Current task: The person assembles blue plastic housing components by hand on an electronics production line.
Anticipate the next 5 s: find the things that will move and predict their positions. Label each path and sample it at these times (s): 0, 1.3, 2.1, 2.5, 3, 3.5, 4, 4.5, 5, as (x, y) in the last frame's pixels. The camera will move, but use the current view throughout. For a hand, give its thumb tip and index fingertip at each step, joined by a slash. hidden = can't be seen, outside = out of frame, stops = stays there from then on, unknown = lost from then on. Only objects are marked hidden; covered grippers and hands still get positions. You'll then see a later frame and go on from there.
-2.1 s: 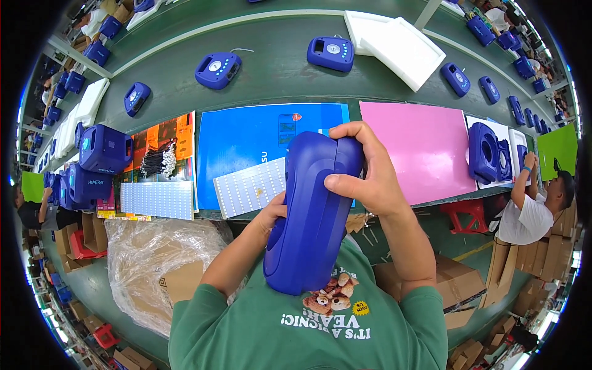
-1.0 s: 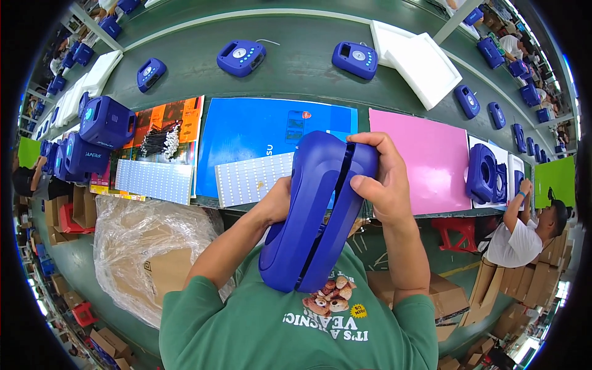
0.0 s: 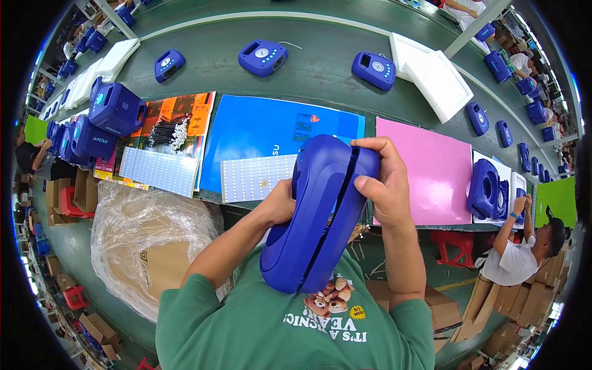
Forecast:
blue plastic housing (two halves): (319, 213) (318, 212) (317, 212) (321, 210) (324, 207) (324, 202) (316, 201) (311, 197) (300, 188)
left hand: (320, 205)/(320, 186) (326, 195)/(330, 178) (323, 197)/(326, 181) (319, 196)/(321, 182) (322, 195)/(323, 180) (321, 198)/(322, 181) (317, 198)/(317, 180) (312, 194)/(313, 177) unknown
right hand: (357, 179)/(359, 143) (354, 179)/(354, 145) (353, 180)/(356, 144) (346, 171)/(364, 144) (350, 171)/(365, 142) (345, 165)/(358, 135) (338, 157)/(352, 132) (330, 154)/(344, 128) (326, 154)/(340, 124)

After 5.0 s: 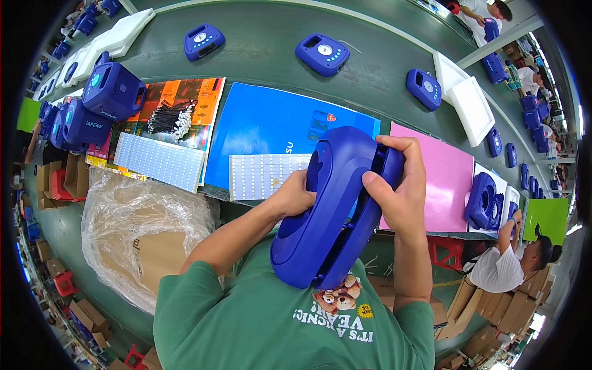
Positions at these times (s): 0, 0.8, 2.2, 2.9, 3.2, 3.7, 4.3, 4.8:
blue plastic housing (two halves): (337, 207) (332, 212) (439, 191) (470, 192) (477, 189) hidden hidden hidden
right hand: (368, 174)/(384, 143) (377, 177)/(380, 146) (450, 202)/(451, 193) (450, 201)/(457, 189) (463, 202)/(472, 190) (360, 185)/(376, 167) (227, 235)/(214, 220) (204, 255)/(191, 252)

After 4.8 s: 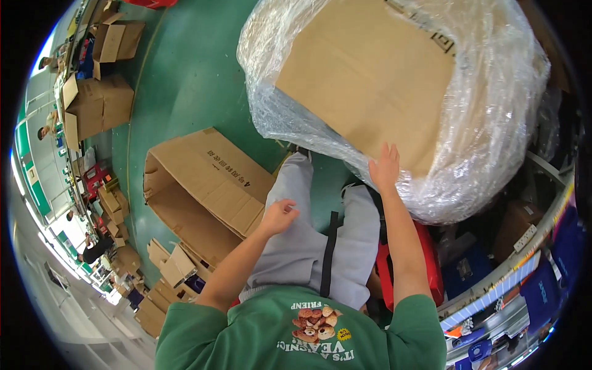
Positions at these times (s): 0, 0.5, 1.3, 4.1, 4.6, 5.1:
large cardboard sheet: (375, 79) (356, 70) outside hidden (43, 181) (58, 221)
left hand: (295, 211)/(291, 204) (299, 117)/(285, 94) (253, 66)/(255, 69) (53, 134)/(52, 153) (71, 199)/(71, 223) (101, 244)/(107, 247)
right hand: (370, 161)/(384, 141) (348, 130)/(345, 111) (502, 170)/(500, 163) unknown

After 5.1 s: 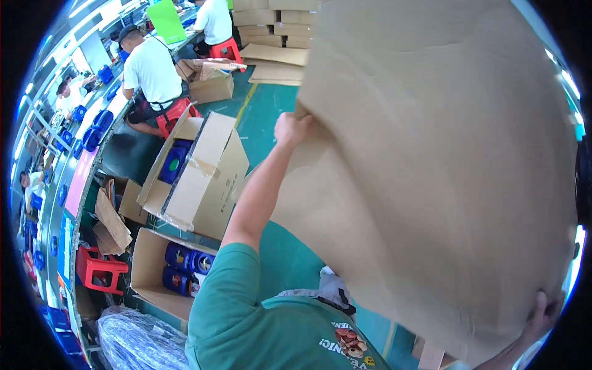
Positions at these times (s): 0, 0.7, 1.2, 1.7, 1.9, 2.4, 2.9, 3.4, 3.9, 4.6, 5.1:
large cardboard sheet: (426, 176) (359, 43) (335, 19) (330, 32) (319, 35) (304, 35) (306, 51) (304, 42) (302, 30) (328, 72) (300, 84)
left hand: (312, 118)/(297, 122) (261, 14)/(252, 21) outside/(264, 6) (279, 42)/(266, 43) (282, 67)/(275, 72) (263, 74)/(261, 79) (263, 72)/(260, 79) (280, 35)/(280, 28) (288, 32)/(289, 33) (269, 44)/(271, 45) (277, 61)/(277, 64)
right hand: (546, 298)/(557, 287) (463, 67)/(467, 73) (442, 15)/(450, 23) outside (351, 1)/outside (330, 5)/(333, 5) (324, 51)/(324, 52) (326, 36)/(326, 36) (323, 26)/(322, 32) (357, 33)/(364, 37) (308, 52)/(314, 55)

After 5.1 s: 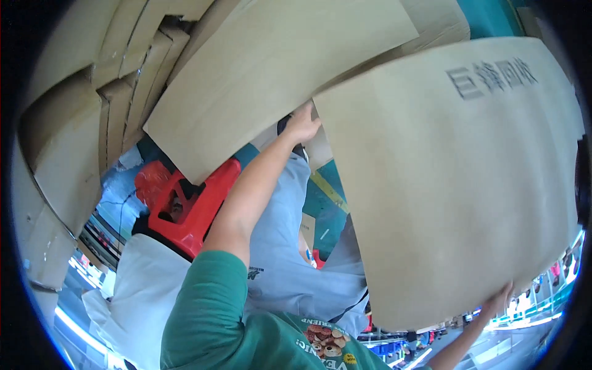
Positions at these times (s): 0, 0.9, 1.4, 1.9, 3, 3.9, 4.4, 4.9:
large cardboard sheet: (449, 180) (346, 80) (358, 115) (320, 109) hidden hidden hidden hidden
left hand: (327, 124)/(313, 105) (157, 183)/(140, 178) (211, 247)/(195, 240) (227, 245)/(200, 241) (477, 194)/(476, 190) (494, 273)/(495, 267) (505, 252)/(505, 251) (470, 307)/(470, 305)
right hand: (498, 281)/(506, 274) (345, 188)/(339, 193) (353, 210)/(354, 215) (326, 225)/(330, 230) (444, 261)/(441, 257) (449, 279)/(449, 276) (472, 297)/(471, 294) (457, 304)/(456, 302)

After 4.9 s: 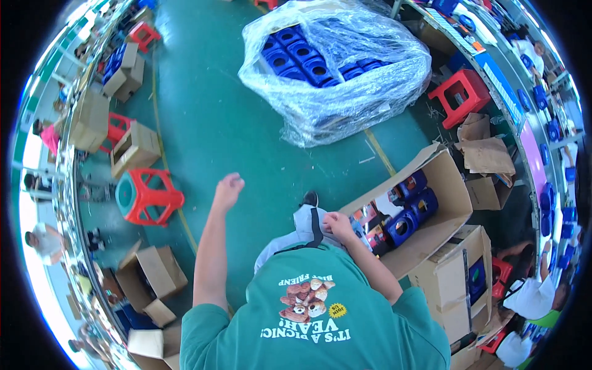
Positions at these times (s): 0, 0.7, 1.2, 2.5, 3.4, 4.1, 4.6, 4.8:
clear plastic wrap: (335, 69) (335, 69) (340, 56) (359, 93) (390, 29) stops
blue plastic housing (two halves): hidden hidden hidden (392, 74) (418, 48) (499, 57) (481, 31) (482, 30)
left hand: (242, 181)/(236, 175) (285, 118)/(282, 120) (347, 78)/(341, 78) (390, 119)/(385, 125) (396, 27)/(401, 43) (495, 53)/(491, 57) (476, 27)/(479, 38) (482, 29)/(481, 36)
right hand: (325, 218)/(323, 216) (364, 144)/(367, 149) (397, 102)/(397, 106) (391, 75)/(389, 78) (433, 49)/(420, 52) (505, 62)/(509, 65) (485, 38)/(489, 34) (480, 27)/(485, 23)

